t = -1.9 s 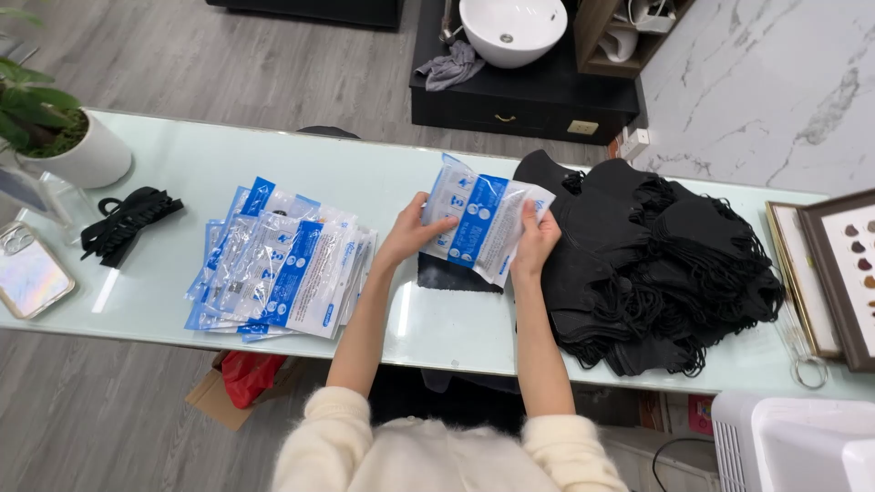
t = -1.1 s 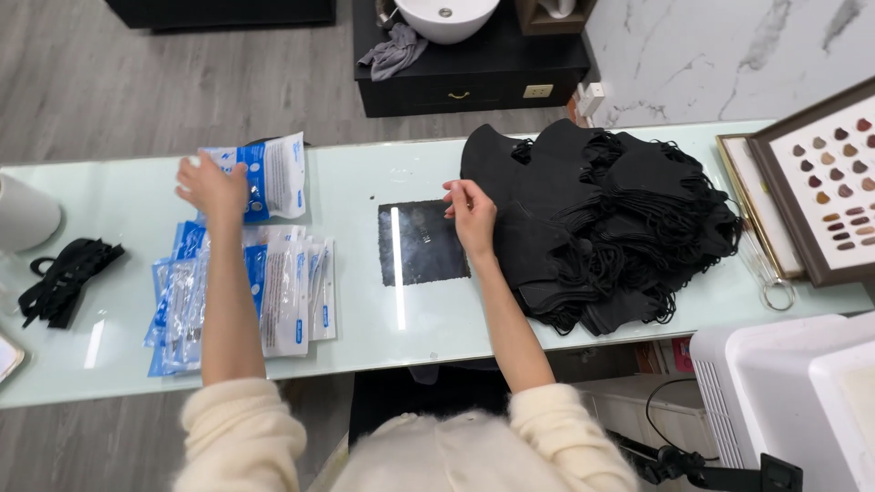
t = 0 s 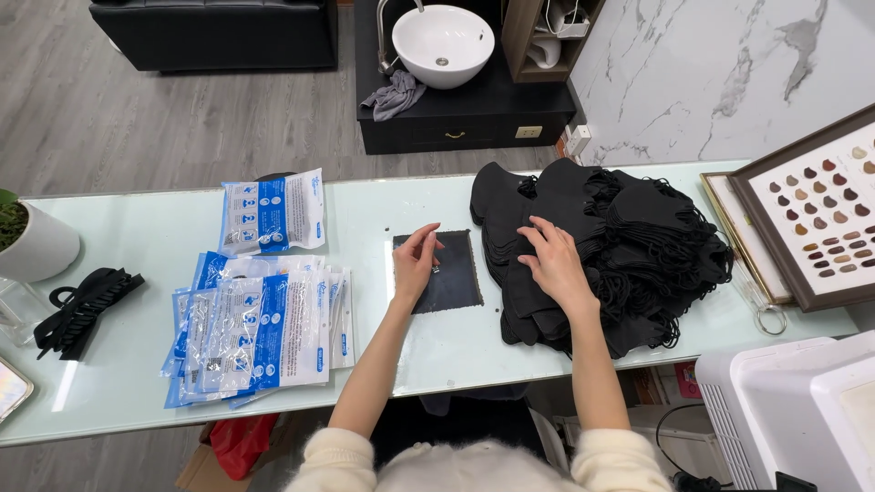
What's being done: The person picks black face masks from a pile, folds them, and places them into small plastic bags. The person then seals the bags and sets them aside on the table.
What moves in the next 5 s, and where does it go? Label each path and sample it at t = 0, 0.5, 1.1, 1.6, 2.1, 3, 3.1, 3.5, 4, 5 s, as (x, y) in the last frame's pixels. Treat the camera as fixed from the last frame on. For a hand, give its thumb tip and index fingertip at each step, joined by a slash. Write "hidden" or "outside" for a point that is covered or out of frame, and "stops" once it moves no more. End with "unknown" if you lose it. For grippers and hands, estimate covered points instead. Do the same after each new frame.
black face mask: hidden (546, 254) (516, 241) (436, 239) (434, 232) (432, 229) (432, 230) (427, 227) hidden hidden
black face mask: hidden hidden hidden hidden (536, 264) (535, 260) (532, 259) (471, 254) (432, 230) (435, 230)
left hand: (431, 235)/(439, 226) (435, 232)/(442, 226) (429, 226)/(446, 222) (439, 231)/(440, 215) (428, 223)/(426, 216) (426, 224)/(427, 215) (426, 225)/(427, 214) (423, 223)/(426, 212) (370, 218)/(415, 211) (432, 225)/(433, 214)
right hand: (522, 258)/(520, 233) (532, 241)/(528, 237) (543, 228)/(544, 229) (467, 223)/(471, 221) (523, 257)/(526, 224) (526, 247)/(523, 244) (526, 243)/(520, 238) (503, 221)/(502, 215) (466, 206)/(467, 208) (462, 223)/(461, 201)

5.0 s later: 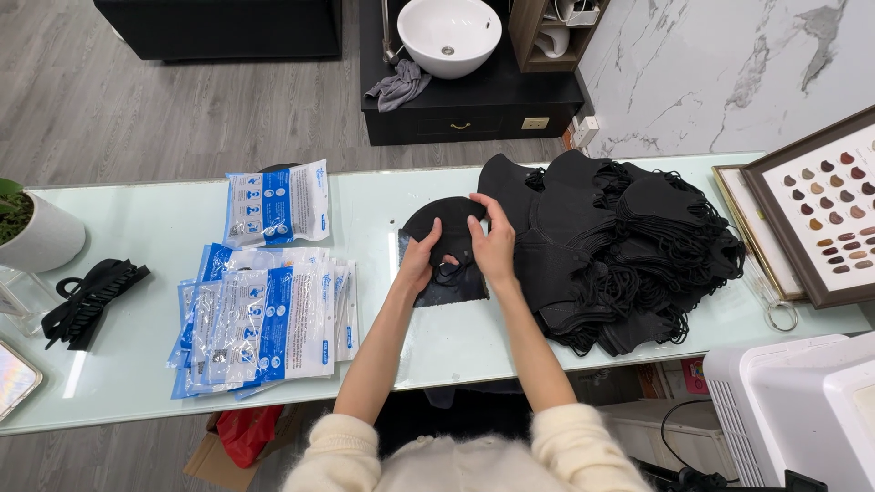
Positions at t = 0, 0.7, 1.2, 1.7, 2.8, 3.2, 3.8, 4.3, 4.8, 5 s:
black face mask: hidden hidden (543, 262) (545, 261) (442, 223) (444, 224) (442, 227) (443, 222) stops
black face mask: hidden hidden hidden hidden hidden hidden hidden (547, 263) (546, 261) (512, 259)
left hand: (440, 219)/(441, 208) (436, 219)/(438, 209) (436, 220)/(438, 208) (436, 220)/(438, 209) (382, 214)/(439, 202) (430, 219)/(447, 211) (450, 233)/(440, 216) (449, 229)/(439, 213) (448, 227)/(436, 209) (443, 222)/(435, 207)
right hand: (471, 217)/(470, 195) (534, 255)/(528, 234) (534, 255)/(530, 228) (536, 254)/(534, 239) (469, 206)/(482, 211) (470, 204)/(482, 212) (475, 211)/(469, 203) (536, 246)/(533, 225) (534, 248)/(536, 248) (503, 239)/(508, 237)

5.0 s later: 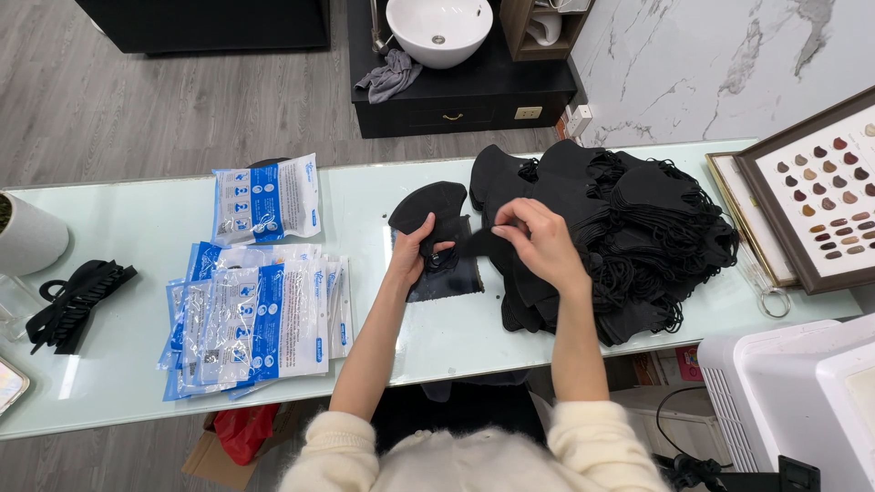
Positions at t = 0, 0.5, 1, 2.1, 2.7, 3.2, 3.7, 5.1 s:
black face mask: (503, 250) (425, 223) (432, 219) (439, 221) (436, 216) (427, 194) hidden hidden
black face mask: hidden hidden hidden hidden (556, 212) (440, 224) (435, 214) (430, 210)
left hand: (434, 213)/(426, 199) (388, 204)/(430, 200) (432, 213)/(436, 203) (439, 220)/(445, 212) (434, 219)/(437, 207) (414, 210)/(433, 204) (378, 214)/(435, 206) (438, 223)/(433, 206)
right hand: (494, 230)/(499, 228) (456, 200)/(459, 200) (468, 193)/(473, 190) (500, 212)/(500, 201) (537, 251)/(540, 236) (476, 219)/(480, 213) (467, 206)/(470, 207) (536, 232)/(547, 203)

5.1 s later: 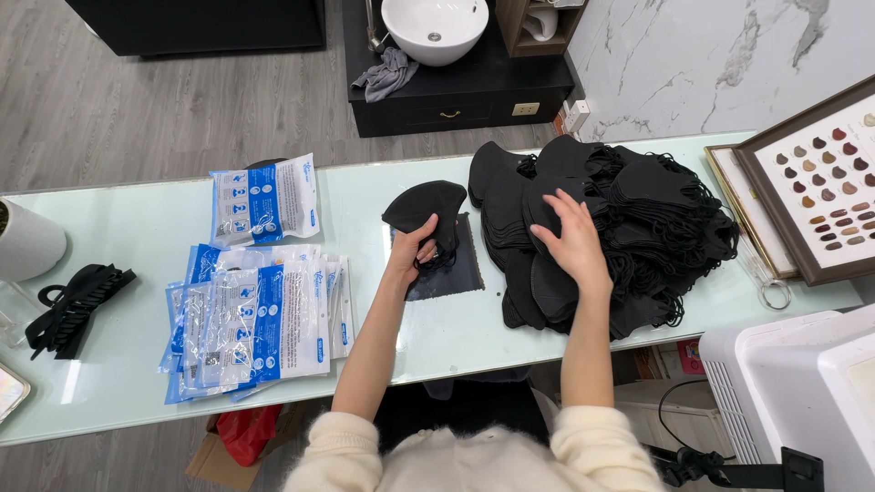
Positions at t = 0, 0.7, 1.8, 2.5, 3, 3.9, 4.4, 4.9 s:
black face mask: (554, 209) (545, 215) (435, 215) (432, 216) (431, 209) (425, 204) (423, 187) hidden
black face mask: hidden hidden hidden hidden (553, 208) (539, 213) (428, 224) (437, 212)
left hand: (435, 220)/(430, 203) (430, 218)/(424, 202) (436, 222)/(434, 203) (442, 228)/(438, 214) (435, 222)/(428, 205) (420, 207)/(429, 204) (379, 197)/(433, 205) (439, 219)/(437, 203)
right hand: (534, 227)/(544, 197) (559, 206)/(552, 191) (466, 191)/(466, 188) (468, 197)/(461, 182) (505, 217)/(512, 197) (554, 193)/(544, 188) (461, 201)/(457, 199) (479, 188)/(477, 187)

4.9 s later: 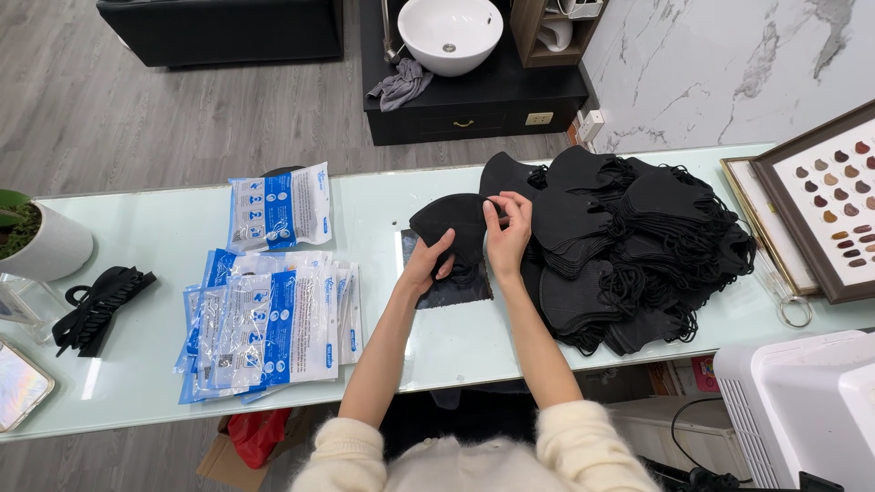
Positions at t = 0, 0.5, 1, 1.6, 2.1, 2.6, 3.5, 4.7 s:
black face mask: (448, 223) (444, 227) (447, 227) (447, 223) (443, 221) (426, 209) hidden hidden
black face mask: hidden hidden hidden (568, 222) (561, 224) (446, 262) (448, 225) (447, 220)
left hand: (450, 230)/(449, 214) (458, 240)/(448, 221) (456, 239)/(451, 222) (453, 236)/(446, 218) (450, 233)/(440, 216) (411, 214)/(434, 214) (454, 239)/(449, 215) (454, 236)/(448, 217)
right hand: (490, 200)/(489, 200) (472, 210)/(465, 193) (489, 212)/(483, 194) (545, 227)/(552, 218) (574, 233)/(569, 220) (474, 264)/(471, 255) (478, 223)/(491, 196) (534, 244)/(559, 218)

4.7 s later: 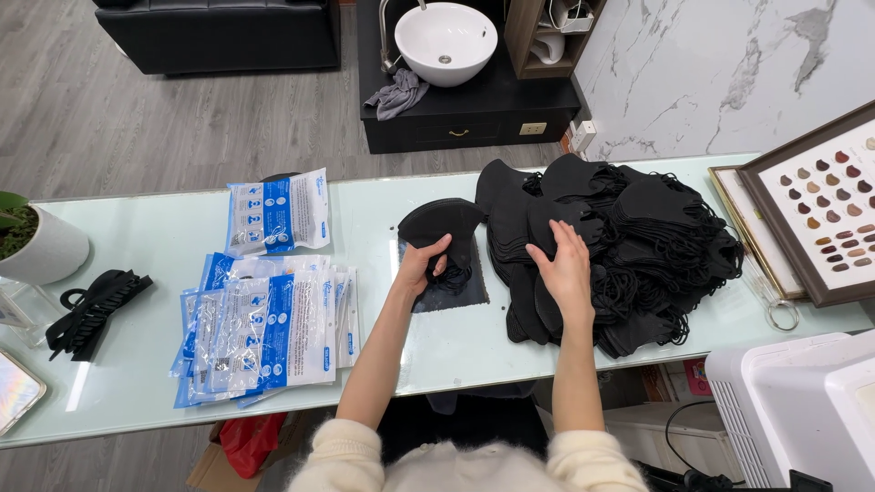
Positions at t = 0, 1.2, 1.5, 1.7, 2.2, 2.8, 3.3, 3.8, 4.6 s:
black face mask: (442, 224) (421, 213) (437, 207) hidden hidden hidden hidden hidden hidden
black face mask: (558, 225) (431, 274) (432, 250) (441, 229) (445, 229) (445, 235) (447, 238) (443, 228) (435, 221)
left hand: (449, 240)/(443, 222) (412, 213)/(433, 223) (396, 212)/(446, 219) (388, 216)/(443, 215) (396, 219)/(452, 218) (439, 238)/(445, 224) (461, 257)/(456, 233) (450, 246)/(441, 227) (446, 235)/(433, 217)
right hand: (526, 246)/(551, 222) (456, 269)/(451, 266) (460, 231)/(459, 227) (476, 218)/(474, 217) (481, 217)/(481, 218) (484, 214)/(482, 200) (481, 216)/(467, 210) (516, 233)/(522, 214) (552, 238)/(547, 228)

